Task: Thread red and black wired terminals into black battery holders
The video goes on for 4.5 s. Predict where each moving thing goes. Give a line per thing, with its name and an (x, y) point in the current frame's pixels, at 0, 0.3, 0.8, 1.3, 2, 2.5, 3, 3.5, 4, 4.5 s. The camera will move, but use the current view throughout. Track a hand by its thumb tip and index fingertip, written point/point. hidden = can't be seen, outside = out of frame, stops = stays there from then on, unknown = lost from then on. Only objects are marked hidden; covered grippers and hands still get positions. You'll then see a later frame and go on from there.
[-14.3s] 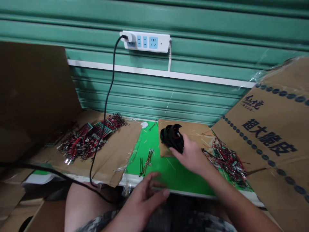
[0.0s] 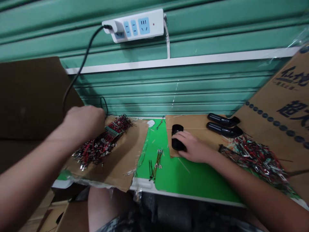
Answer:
black battery holder: (178, 137) (177, 137) (176, 137) (177, 137) (174, 137) (171, 133) stops
red and black wired terminal: (161, 122) (161, 122) (161, 122) (159, 125) (180, 126) (185, 131) (182, 130) (179, 131) (181, 133) (176, 139)
black power cable: (65, 106) (88, 115) stops
left hand: (104, 123)/(96, 124) (146, 132)/(146, 132) (165, 125)/(156, 133) (158, 130)/(157, 128) (172, 131)/(168, 129) (179, 140)/(175, 137) (179, 138)/(178, 136) (174, 135)/(170, 136) (173, 139)/(170, 140) (175, 134)/(174, 135)
right hand: (180, 151)/(171, 140) (175, 154)/(170, 140) (178, 154)/(174, 140) (174, 167)/(175, 167) (176, 142)/(176, 138) (179, 136)/(176, 138) (176, 141)/(175, 143) (176, 138)/(178, 141) (181, 131)/(182, 134) (175, 137)/(175, 140)

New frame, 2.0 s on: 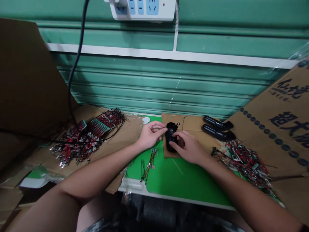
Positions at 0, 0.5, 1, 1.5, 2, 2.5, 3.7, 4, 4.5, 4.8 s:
black battery holder: (171, 137) (171, 133) (171, 133) (171, 133) (171, 133) (171, 133) (173, 135) (172, 135) (167, 137) (164, 135)
red and black wired terminal: (178, 126) (182, 131) (180, 130) (177, 131) (179, 134) (173, 139) (176, 129) (179, 128) (186, 129) (183, 130)
left hand: (170, 130)/(165, 128) (176, 141)/(171, 136) (176, 138)/(174, 136) (171, 134)/(166, 135) (170, 139)/(166, 139) (173, 134)/(171, 134) (171, 133)/(169, 127) (172, 141)/(174, 136) (170, 140)/(163, 131) (166, 139)/(163, 127)
right hand: (171, 142)/(172, 138) (175, 136)/(172, 138) (173, 141)/(171, 143) (173, 138)/(174, 141) (179, 131)/(179, 134) (173, 137)/(172, 140) (179, 133)/(175, 130) (178, 132)/(177, 130) (177, 132)/(177, 129) (175, 134)/(175, 130)

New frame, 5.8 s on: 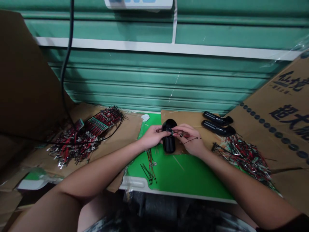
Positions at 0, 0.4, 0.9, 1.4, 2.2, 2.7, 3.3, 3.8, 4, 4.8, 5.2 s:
black battery holder: (169, 136) (169, 136) (169, 137) (169, 137) (171, 138) (162, 128) (168, 137) (173, 145) (173, 145) (172, 147) (170, 142)
red and black wired terminal: (184, 137) (184, 136) (184, 136) (184, 136) (182, 140) (171, 128) (180, 131) (179, 132) (179, 132) (179, 134) (175, 136)
left hand: (174, 134)/(171, 134) (174, 134)/(170, 134) (174, 134)/(170, 135) (174, 135)/(172, 133) (174, 135)/(172, 132) (163, 123)/(163, 123) (174, 139)/(171, 131) (180, 140)/(181, 131) (179, 137)/(180, 132) (177, 138)/(180, 137) (174, 133)/(176, 132)
right hand: (174, 134)/(172, 131) (174, 135)/(172, 132) (173, 136)/(172, 132) (174, 136)/(172, 132) (173, 134)/(175, 142) (176, 140)/(175, 127) (181, 129)/(181, 129) (177, 131)/(176, 130) (178, 130)/(178, 130) (179, 131)/(180, 130) (179, 134)/(176, 132)

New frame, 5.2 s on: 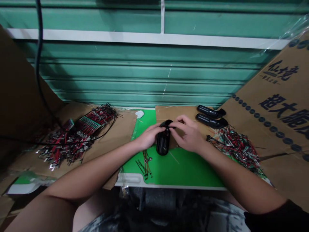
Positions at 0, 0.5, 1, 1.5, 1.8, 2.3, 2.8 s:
black battery holder: (163, 138) (165, 136) (161, 136) (164, 127) (161, 125) (144, 114) (144, 114)
red and black wired terminal: (168, 131) (169, 131) (165, 131) (169, 126) (165, 124) hidden hidden
left hand: (167, 129)/(169, 127) (167, 129)/(168, 127) (164, 129)/(165, 132) (166, 136)/(165, 123) (162, 133)/(161, 125) (148, 120)/(139, 116) (148, 153)/(152, 141)
right hand: (172, 129)/(169, 127) (174, 127)/(169, 126) (170, 137)/(164, 128) (172, 130)/(170, 126) (174, 129)/(170, 119) (186, 124)/(197, 118) (187, 123)/(198, 116)

